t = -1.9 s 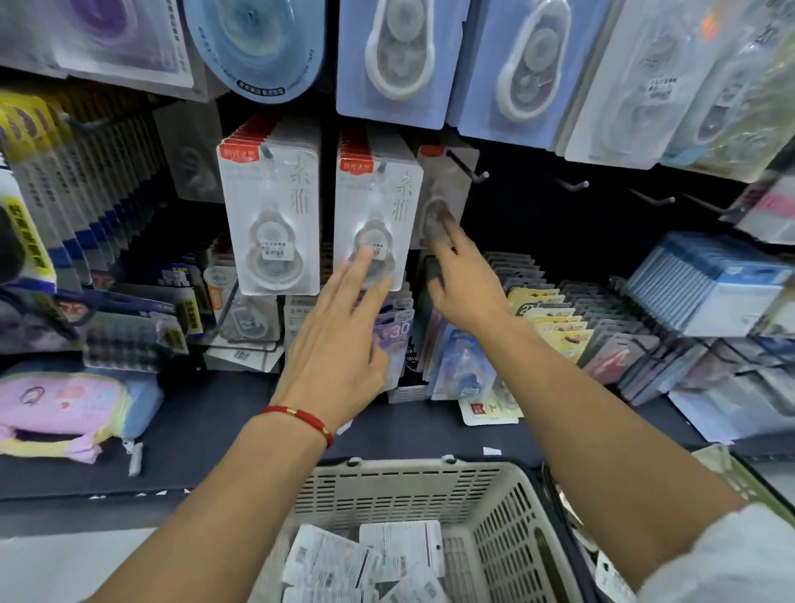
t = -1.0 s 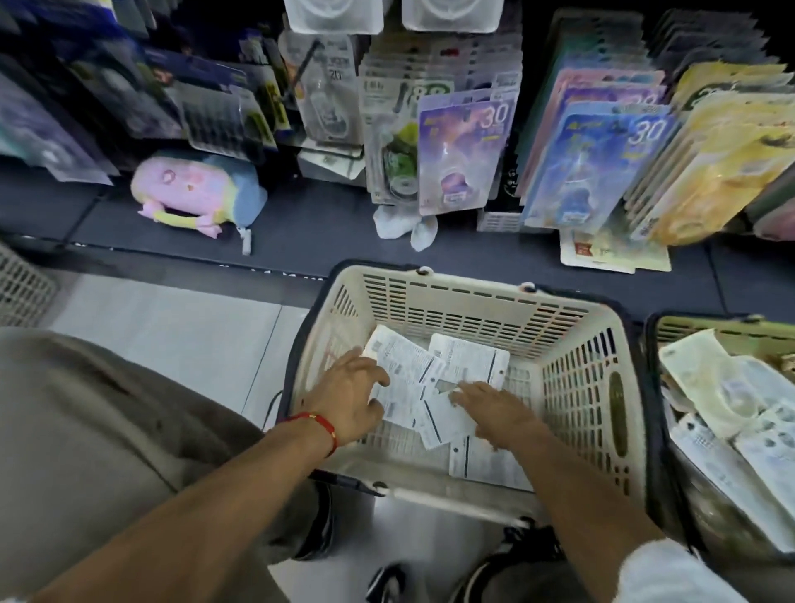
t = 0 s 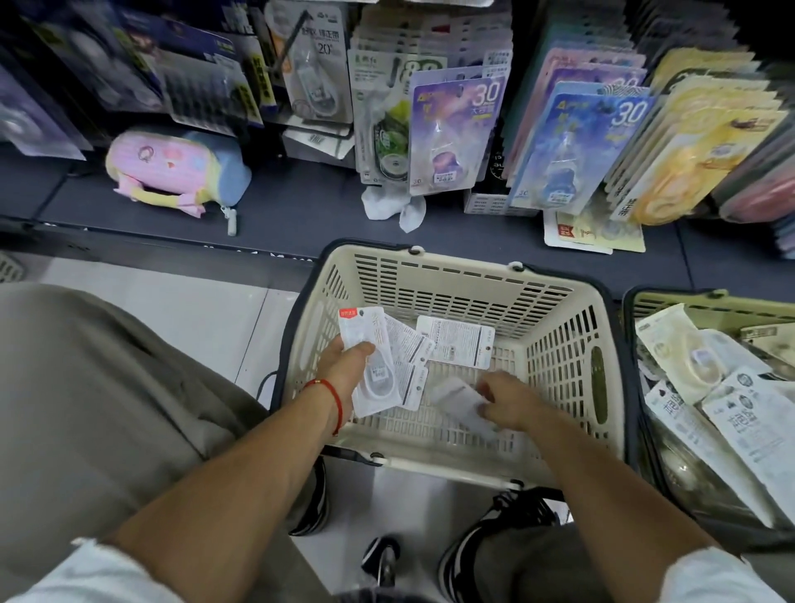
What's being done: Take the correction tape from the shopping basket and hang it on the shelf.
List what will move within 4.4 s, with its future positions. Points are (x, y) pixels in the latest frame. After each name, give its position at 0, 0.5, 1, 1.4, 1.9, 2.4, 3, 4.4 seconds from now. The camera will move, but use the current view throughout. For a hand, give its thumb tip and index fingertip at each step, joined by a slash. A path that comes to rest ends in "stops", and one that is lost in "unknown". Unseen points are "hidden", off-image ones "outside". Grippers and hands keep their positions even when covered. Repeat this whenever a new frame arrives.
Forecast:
white correction tape pack with red label: (370, 361) (362, 337) (362, 343) (387, 305) (380, 303) (346, 300) (399, 306) (348, 300)
white correction tape pack with red label: (462, 404) (374, 340) (374, 344) (397, 305) (390, 307) (358, 302) (408, 312) (366, 302)
white correction tape pack with red label: (456, 342) (456, 342) (446, 342) (445, 322) (405, 310) (377, 309) (417, 318) (377, 306)
white correction tape pack with red label: (407, 385) (407, 385) (407, 385) (407, 385) (407, 385) (389, 390) (430, 324) (396, 305)
white correction tape pack with red label: (407, 344) (407, 344) (407, 344) (407, 344) (407, 344) (407, 344) (407, 344) (455, 340)
left hand: (371, 346)/(370, 335) (392, 331)/(378, 321) (379, 353)/(359, 325) (404, 331)/(390, 292) (415, 353)/(394, 280) (382, 348)/(353, 291) (411, 356)/(411, 284) (391, 318)/(363, 277)
right hand: (479, 407)/(477, 397) (412, 337)/(397, 330) (465, 347)/(473, 340) (459, 300)/(459, 293) (434, 270)/(413, 293) (417, 387)/(417, 387) (452, 297)/(444, 300) (468, 323)/(459, 326)

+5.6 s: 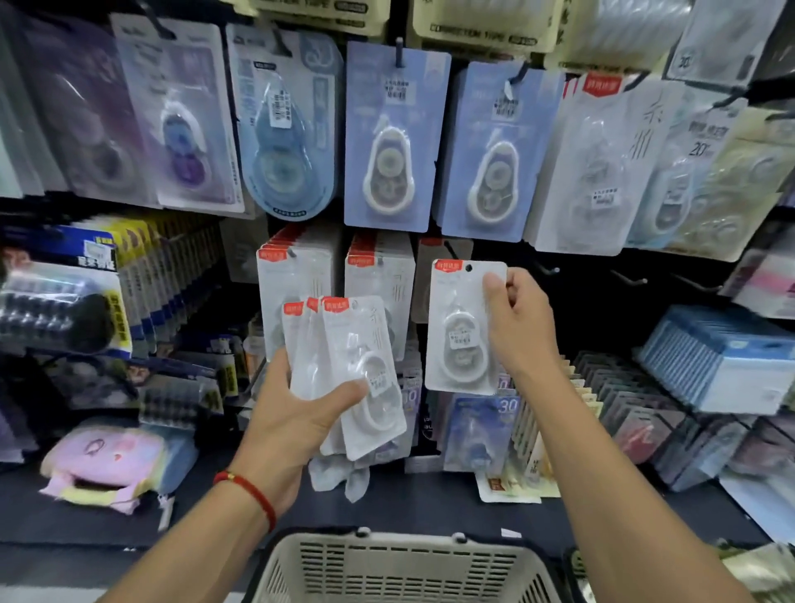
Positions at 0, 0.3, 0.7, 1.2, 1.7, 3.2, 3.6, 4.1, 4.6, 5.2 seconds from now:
white correction tape pack with red label: (296, 361) (289, 351) (310, 357) (303, 342) (301, 341) (294, 360) (308, 364) (344, 368) (347, 366) (451, 331)
white correction tape pack with red label: (319, 370) (311, 363) (331, 366) (327, 353) (326, 357) (346, 379) (361, 381) (465, 333) (463, 321) (461, 262)
white correction tape pack with red label: (338, 373) (329, 364) (351, 367) (370, 364) (370, 365) (458, 322) (451, 316) (451, 316) hidden hidden
white correction tape pack with red label: (364, 375) (361, 368) (382, 369) (459, 333) (469, 327) hidden hidden hidden hidden hidden
white correction tape pack with red label: (465, 326) (454, 322) (435, 301) (435, 301) (435, 301) hidden hidden hidden hidden hidden
left hand: (363, 386)/(332, 344) (359, 383)/(327, 343) (396, 385)/(351, 338) (392, 381)/(344, 331) (385, 382)/(341, 334) (360, 361)/(329, 346) (377, 367)/(337, 344) (364, 385)/(339, 349) (358, 393)/(341, 346) (413, 426)/(404, 359)
right hand: (492, 273)/(492, 296) (484, 274)/(479, 286) (405, 375)/(400, 358) (461, 349)/(475, 333) (475, 333)/(490, 313) (463, 342)/(482, 333) (377, 399)/(384, 382) (475, 349)/(476, 342) (471, 347)/(495, 340) (460, 352)/(451, 339)

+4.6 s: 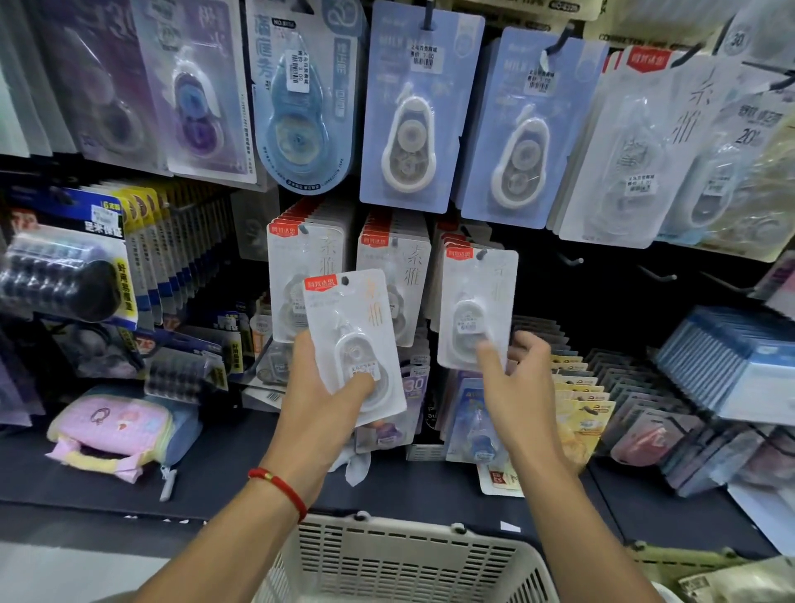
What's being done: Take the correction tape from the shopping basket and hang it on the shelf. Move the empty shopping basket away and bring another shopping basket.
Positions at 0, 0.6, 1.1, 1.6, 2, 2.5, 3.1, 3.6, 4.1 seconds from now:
cream shopping basket: (410, 562) (410, 562) (410, 562) (410, 562) (410, 562) outside outside outside outside
green shopping basket: (711, 576) (711, 576) (711, 576) (711, 576) (711, 576) (711, 576) outside outside outside
white correction tape pack with red label: (355, 348) (464, 319) (474, 313) (466, 285) (463, 302) stops
white correction tape pack with red label: (477, 310) (480, 247) hidden hidden hidden hidden hidden hidden hidden
left hand: (365, 377)/(349, 327) (420, 413)/(415, 345) (409, 398)/(419, 344) (393, 382)/(413, 320) (346, 468)/(364, 430) outside outside outside outside
right hand: (484, 337)/(509, 330) (473, 341)/(464, 327) (480, 331)/(499, 325) (448, 340)/(442, 303) (491, 422)/(493, 400) outside outside outside outside

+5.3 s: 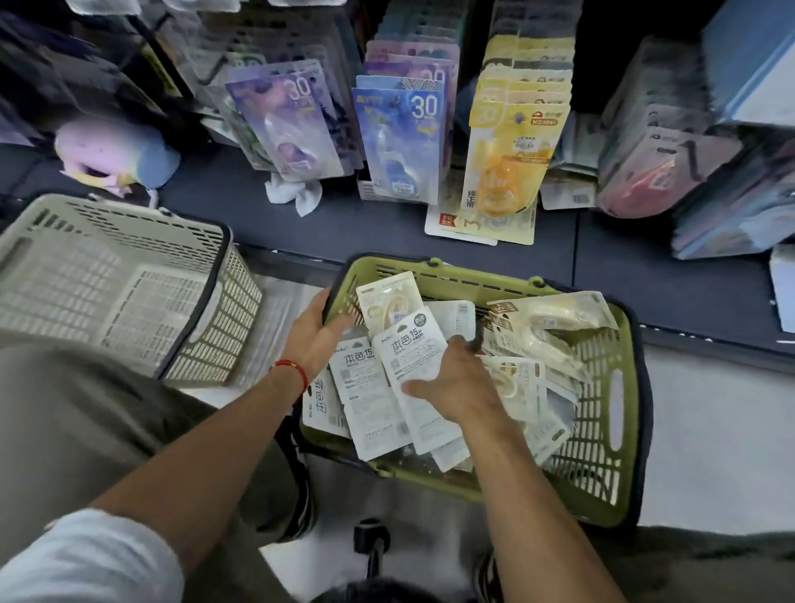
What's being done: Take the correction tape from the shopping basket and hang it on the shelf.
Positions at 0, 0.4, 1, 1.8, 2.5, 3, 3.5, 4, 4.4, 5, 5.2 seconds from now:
green shopping basket: (478, 388) (413, 273) stops
beige 15m correction tape pack: (369, 398) (402, 314) (334, 313) (359, 341) (231, 327) (292, 230) (337, 117) outside outside outside outside
beige 15m correction tape pack: (420, 379) (361, 384) (335, 428) (353, 409) (231, 370) (292, 277) (325, 125) outside outside outside outside
beige 15m correction tape pack: (512, 385) (512, 385) (468, 388) (430, 350) (293, 341) (348, 261) (399, 148) (269, 15) outside (183, 4) outside
beige 15m correction tape pack: (391, 305) (391, 305) (391, 305) (394, 318) (397, 329) (445, 337) (442, 179) outside outside outside outside
left hand: (355, 314)/(349, 292) (414, 309)/(414, 295) (393, 345)/(378, 299) (386, 333)/(399, 322) (283, 325)/(273, 304) (345, 242)/(328, 201) (432, 155)/(438, 90) outside outside outside outside
right hand: (405, 385)/(443, 353) (401, 308)/(423, 289) (476, 370)/(481, 336) (404, 363)/(440, 340) (412, 347)/(427, 331) (448, 265)/(468, 261) (429, 19)/outside outside outside outside outside

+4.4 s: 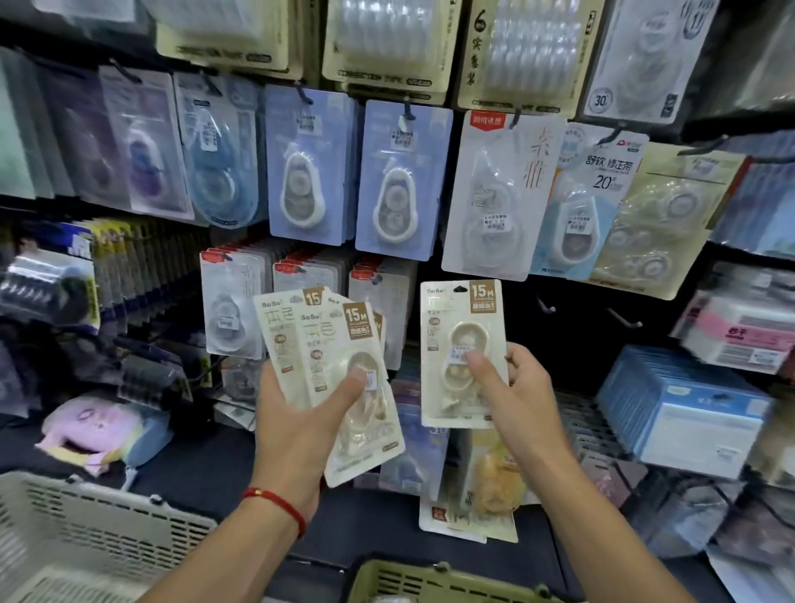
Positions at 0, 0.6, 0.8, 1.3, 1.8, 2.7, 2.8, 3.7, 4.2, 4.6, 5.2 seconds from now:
beige 15m correction tape pack: (288, 348) (301, 351) (313, 349) (333, 360) (283, 343) (361, 379) (355, 380) (375, 381) (449, 364) (461, 357) (453, 354)
beige 15m correction tape pack: (320, 373) (335, 375) (340, 376) (379, 386) (350, 372) (448, 373) (465, 363) (457, 320) (457, 320) hidden hidden
beige 15m correction tape pack: (354, 392) (368, 401) (380, 400) (449, 372) (464, 354) (466, 286) hidden hidden hidden hidden hidden
beige 15m correction tape pack: (463, 353) (445, 307) (445, 307) (445, 307) hidden hidden hidden hidden hidden hidden hidden
left hand: (362, 375)/(321, 347) (382, 384)/(334, 354) (396, 389)/(350, 356) (385, 383)/(364, 355) (343, 367)/(312, 347) (384, 384)/(365, 364) (370, 387)/(354, 364) (381, 400)/(364, 376) (415, 424)/(399, 373) (407, 416)/(411, 374) (418, 414)/(407, 370)
right hand: (470, 348)/(475, 345) (458, 332)/(479, 332) (423, 372)/(418, 370) (453, 385)/(463, 377) (472, 359)/(484, 357) (454, 386)/(460, 370) (474, 375)/(476, 361) (458, 398)/(456, 386) (475, 383)/(467, 384) (488, 379)/(480, 379) (469, 352)/(461, 361)

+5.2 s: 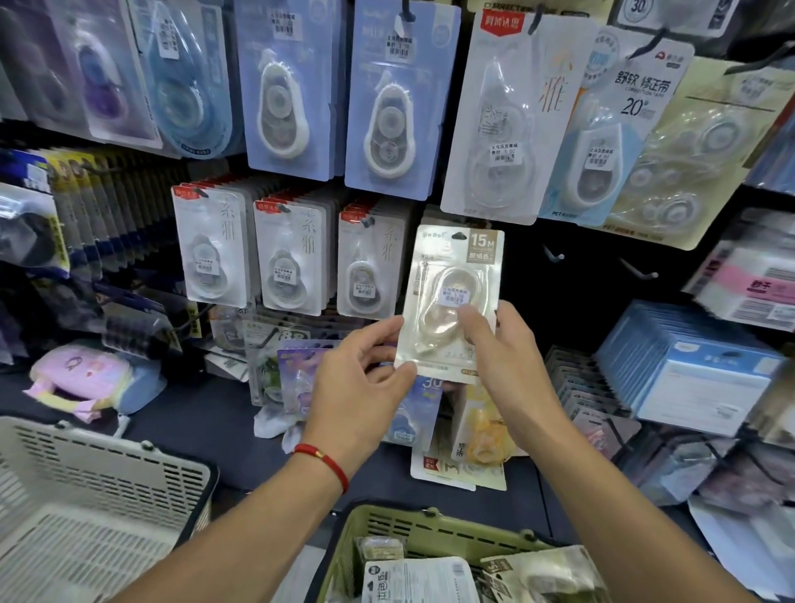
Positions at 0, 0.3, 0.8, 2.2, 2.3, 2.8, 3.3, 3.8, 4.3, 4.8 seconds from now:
beige 15m correction tape pack: (450, 302) (448, 286) (447, 258) stops
beige 15m correction tape pack: hidden hidden hidden (465, 535) (460, 528) (430, 516) (420, 533) (426, 536) (423, 514) (436, 380)
beige 15m correction tape pack: (544, 577) (544, 577) (544, 577) (544, 577) (538, 574) (504, 528) (434, 550) (438, 549) (441, 525) (469, 403)
beige 15m correction tape pack: hidden hidden outside outside outside outside outside outside (553, 551) (508, 408)
beige 15m correction tape pack: hidden hidden hidden outside outside outside outside outside (518, 559) (495, 416)
left hand: (410, 365)/(400, 319) (399, 359)/(396, 311) (387, 394)/(387, 339) (456, 588)/(462, 520) (455, 586)/(460, 511) (458, 527)/(443, 490) (456, 576)/(439, 512) (458, 560)/(445, 514) (462, 513)/(432, 471) (496, 419)/(467, 359)
right hand: (467, 300)/(458, 310) (456, 291)/(459, 300) (461, 322)/(467, 327) (560, 547)/(555, 513) (585, 578)/(570, 538) (539, 566)/(532, 553) outside outside (549, 563)/(552, 533) (535, 405)/(515, 386)

